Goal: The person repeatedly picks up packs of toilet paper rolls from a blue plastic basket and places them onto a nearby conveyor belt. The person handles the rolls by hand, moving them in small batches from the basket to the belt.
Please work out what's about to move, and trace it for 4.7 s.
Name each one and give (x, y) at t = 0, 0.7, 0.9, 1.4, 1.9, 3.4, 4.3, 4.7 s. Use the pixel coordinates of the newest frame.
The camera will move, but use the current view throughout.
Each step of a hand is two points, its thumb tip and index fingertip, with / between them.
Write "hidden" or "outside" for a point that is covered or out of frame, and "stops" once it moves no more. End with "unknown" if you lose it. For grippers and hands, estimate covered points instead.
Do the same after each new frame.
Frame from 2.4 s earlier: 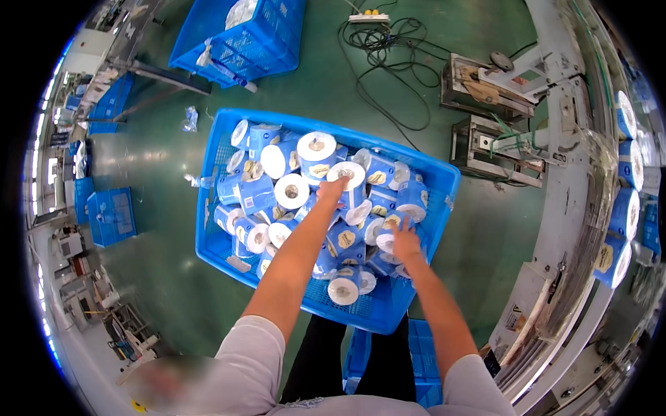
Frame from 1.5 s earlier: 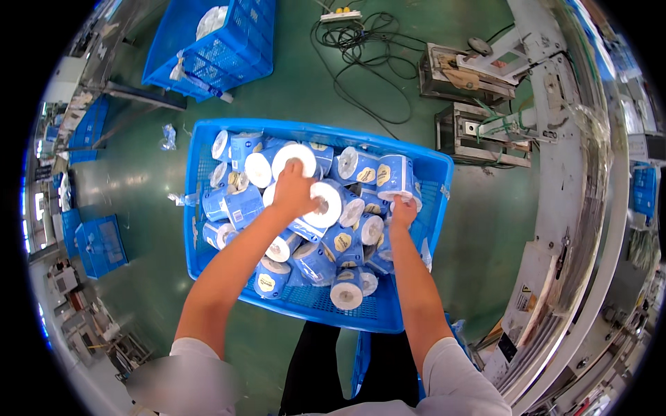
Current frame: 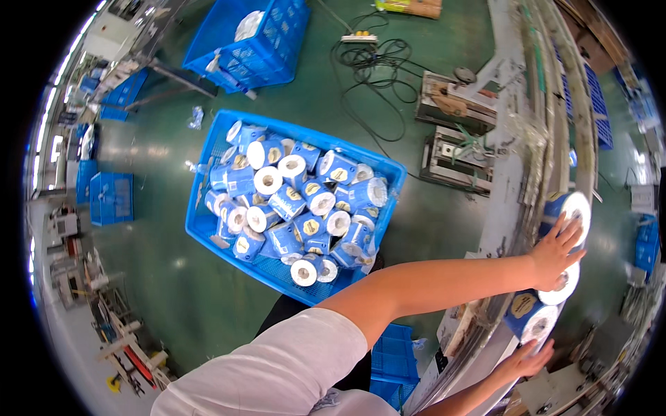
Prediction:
blue-wrapped toilet roll: (287, 202) (288, 200) (282, 211) (256, 178) (263, 211) (576, 239) hidden hidden
blue-wrapped toilet roll: (368, 193) (375, 203) (374, 208) (337, 182) (332, 186) (558, 287) hidden hidden
blue-wrapped toilet roll: (262, 216) (262, 216) (262, 216) (262, 216) (241, 207) (579, 186) hidden hidden
blue-wrapped toilet roll: hidden hidden hidden (296, 243) (296, 243) (290, 241) (270, 265) (261, 257)
blue-wrapped toilet roll: hidden hidden hidden hidden hidden (266, 216) (266, 216) (246, 234)
blue-wrapped toilet roll: (305, 270) (305, 270) (305, 270) (305, 270) (305, 270) (305, 270) (334, 282) (336, 270)
left hand: (562, 282)/(582, 250) (301, 224)/(303, 204) (290, 219)/(287, 201) (244, 187)/(245, 190) (247, 225)/(243, 218) (286, 242)/(274, 239) (259, 255)/(262, 249) (249, 249)/(247, 243)
right hand: (537, 342)/(555, 342) (382, 197)/(373, 191) (380, 204)/(382, 199) (329, 196)/(331, 199) (331, 201)/(335, 204) (323, 259)/(332, 247) (335, 275)/(332, 270) (321, 276)/(306, 269)

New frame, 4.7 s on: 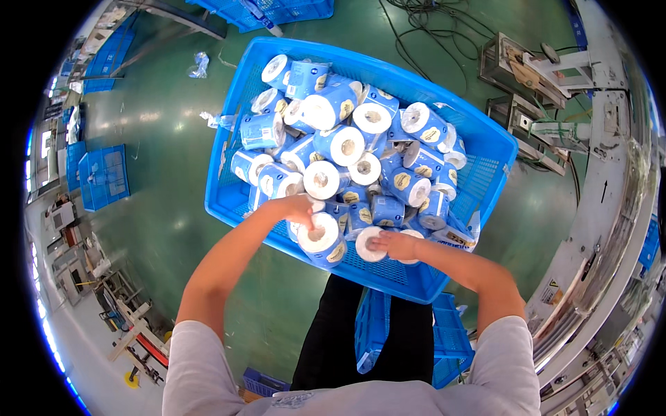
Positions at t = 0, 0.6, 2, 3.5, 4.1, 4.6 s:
blue-wrapped toilet roll: (322, 238) (569, 232) hidden hidden hidden hidden
blue-wrapped toilet roll: (304, 211) (572, 167) hidden hidden hidden hidden
blue-wrapped toilet roll: (409, 246) (593, 307) hidden hidden hidden hidden
blue-wrapped toilet roll: (371, 243) (577, 334) hidden hidden hidden hidden
blue-wrapped toilet roll: (340, 145) hidden (352, 145) (394, 225) (603, 347) (622, 293)
blue-wrapped toilet roll: hidden hidden (343, 187) (372, 198) (623, 304) (641, 259)
blue-wrapped toilet roll: hidden hidden (411, 184) (465, 277) (538, 374) (599, 333)
blue-wrapped toilet roll: hidden hidden hidden (503, 246) (561, 317) (588, 364)
left hand: (309, 231)/(301, 222) (553, 244)/(577, 209) (351, 149)/(334, 130) (380, 221)/(376, 209) (604, 341)/(612, 327) (575, 268)/(595, 259)
right hand: (391, 254)/(373, 246) (567, 333)/(579, 328) (420, 190)/(411, 176) (482, 282)/(493, 265) (531, 389)/(529, 391) (572, 352)/(575, 344)

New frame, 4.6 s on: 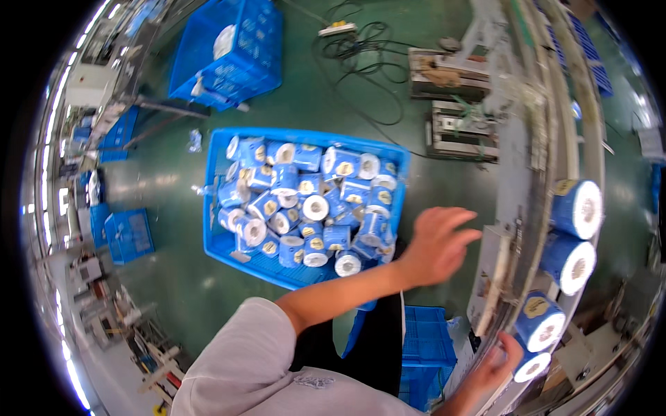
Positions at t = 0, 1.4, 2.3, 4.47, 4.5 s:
blue-wrapped toilet roll: (251, 231) (268, 214) (560, 359) hidden hidden
blue-wrapped toilet roll: hidden (261, 207) (565, 292) hidden hidden
blue-wrapped toilet roll: hidden (309, 182) (496, 396) hidden hidden
left hand: (459, 250)/(478, 233) (271, 221)/(265, 214) (549, 342)/(560, 323) (281, 252)/(275, 244) (280, 251)/(274, 242)
right hand: (493, 347)/(502, 336) (318, 197)/(319, 195) (499, 410)/(498, 406) (350, 263)/(355, 250) (351, 266)/(357, 251)

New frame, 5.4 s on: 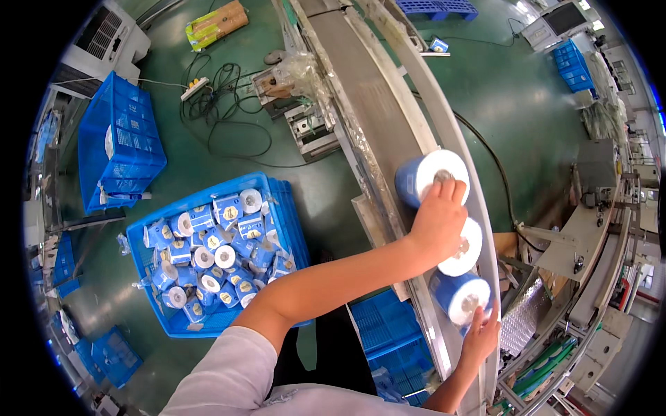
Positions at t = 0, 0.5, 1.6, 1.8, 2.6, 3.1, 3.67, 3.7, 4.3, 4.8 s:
blue-wrapped toilet roll: (459, 246) (435, 124) hidden hidden hidden hidden hidden hidden hidden hidden
blue-wrapped toilet roll: (433, 180) (403, 63) hidden hidden hidden hidden hidden hidden hidden hidden
blue-wrapped toilet roll: (461, 296) (454, 194) hidden hidden hidden hidden hidden hidden hidden hidden
blue-wrapped toilet roll: (473, 328) (465, 242) hidden hidden hidden hidden hidden hidden hidden hidden
blue-wrapped toilet roll: (225, 257) (225, 257) (232, 254) (214, 267) (414, 141) (348, 70) hidden hidden hidden hidden
blue-wrapped toilet roll: hidden hidden (251, 273) (237, 280) (455, 203) (377, 124) hidden hidden hidden hidden
blue-wrapped toilet roll: hidden hidden (253, 236) (251, 261) (462, 276) (400, 181) hidden hidden hidden hidden
blue-wrapped toilet roll: hidden hidden (272, 228) (256, 234) (447, 322) (403, 239) hidden hidden hidden hidden
blue-wrapped toilet roll: (228, 209) (228, 209) (228, 209) (228, 209) (228, 209) (228, 209) (233, 215) (238, 218) (224, 215) (222, 230)
blue-wrapped toilet roll: hidden hidden hidden hidden hidden hidden (196, 220) (196, 220) (200, 214) (173, 209)
blue-wrapped toilet roll: hidden hidden hidden hidden hidden hidden (283, 233) (286, 234) (258, 231) (284, 280)
blue-wrapped toilet roll: hidden hidden hidden hidden hidden (254, 201) (254, 201) (254, 201) (251, 203) (298, 230)
left hand: (458, 235)/(466, 211) (239, 266)/(233, 255) (250, 269)/(246, 263) (235, 280)/(230, 269) (446, 190)/(441, 166) (278, 240)/(275, 222) (232, 222)/(238, 223) (234, 227)/(238, 226) (213, 222)/(208, 218) (196, 251)/(186, 228)
right hand: (479, 312)/(495, 305) (276, 293)/(279, 284) (258, 228)/(259, 224) (265, 259)/(267, 243) (466, 325)/(461, 306) (305, 287)/(293, 270) (285, 234)/(278, 220) (284, 235)/(279, 220) (261, 223)/(252, 217) (307, 280)/(308, 259)

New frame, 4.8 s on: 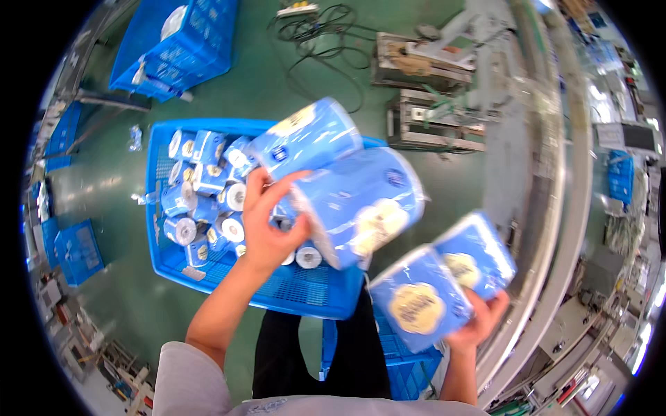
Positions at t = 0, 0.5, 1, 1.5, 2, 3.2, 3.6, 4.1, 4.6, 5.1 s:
blue-wrapped toilet roll: (359, 206) (562, 283) (566, 218) hidden hidden hidden hidden hidden hidden hidden
blue-wrapped toilet roll: (305, 140) (570, 220) (579, 167) hidden hidden hidden hidden hidden hidden hidden
blue-wrapped toilet roll: (419, 298) (536, 331) (556, 270) hidden hidden hidden hidden hidden hidden hidden
blue-wrapped toilet roll: (475, 256) (510, 363) (539, 314) hidden hidden hidden hidden hidden hidden hidden
blue-wrapped toilet roll: hidden hidden hidden (268, 232) (284, 239) (260, 236) (263, 229) (596, 275) (571, 230) hidden
blue-wrapped toilet roll: hidden hidden (237, 226) (237, 226) (237, 226) (232, 226) (224, 212) (601, 204) (579, 176) hidden
blue-wrapped toilet roll: hidden hidden hidden (331, 212) (333, 215) (315, 193) (342, 250) (526, 349) (541, 324) hidden
blue-wrapped toilet roll: hidden hidden hidden (316, 189) (316, 189) (304, 162) (381, 194) (553, 318) (557, 280) hidden
left hand: (303, 218)/(304, 178) (564, 275)/(572, 255) (393, 179)/(398, 155) (271, 237)/(264, 224) (284, 237)/(278, 223) (255, 245)/(248, 231) (253, 249)/(238, 228) (588, 264)/(599, 238) (492, 234)/(510, 207) (200, 230)/(182, 213)
right hand: (446, 306)/(467, 288) (517, 372)/(522, 356) (429, 320)/(428, 307) (335, 216)/(330, 202) (334, 214)/(347, 203) (315, 183)/(307, 177) (383, 254)/(375, 233) (533, 358)/(538, 343) (500, 340)/(500, 330) (266, 200)/(276, 181)

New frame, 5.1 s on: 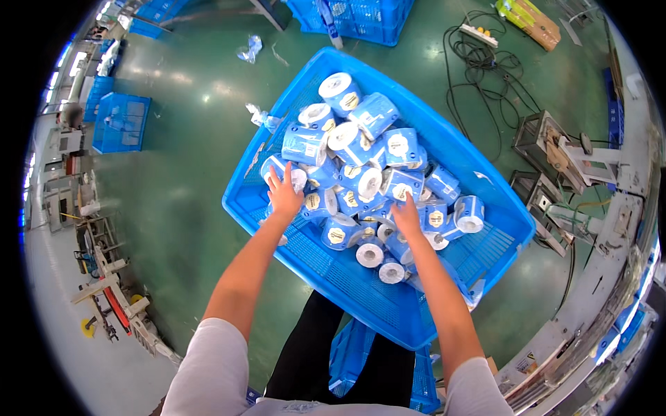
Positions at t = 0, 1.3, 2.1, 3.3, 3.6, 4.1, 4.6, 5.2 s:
blue-wrapped toilet roll: (283, 175) (309, 147) (312, 149) (606, 354) (606, 354) hidden hidden hidden
blue-wrapped toilet roll: (403, 186) (410, 221) (404, 256) (587, 379) (587, 379) hidden hidden hidden
blue-wrapped toilet roll: (304, 146) (300, 174) (304, 175) (624, 329) (624, 329) hidden hidden hidden
blue-wrapped toilet roll: hidden hidden hidden (564, 401) (585, 368) hidden hidden hidden
blue-wrapped toilet roll: hidden (275, 208) (275, 208) (275, 208) (275, 208) (282, 212) (311, 205) (347, 233)
blue-wrapped toilet roll: hidden hidden hidden hidden (310, 168) (310, 168) (310, 165) (325, 189)
blue-wrapped toilet roll: hidden hidden hidden hidden (384, 200) (354, 182) (342, 178) (400, 266)
blue-wrapped toilet roll: hidden hidden hidden hidden (340, 145) (340, 145) (335, 141) (445, 235)
left hand: (299, 193)/(289, 164) (287, 146)/(291, 141) (291, 154)/(294, 148) (591, 351)/(606, 341) (401, 256)/(409, 239) (286, 199)/(274, 199) (310, 196)/(315, 184) (327, 232)/(332, 212)
right hand: (391, 204)/(406, 190) (419, 230)/(421, 220) (417, 272)/(418, 261) outside/(551, 406) (439, 313)/(438, 301) (367, 185)/(362, 190) (351, 170)/(351, 160) (433, 284)/(437, 264)

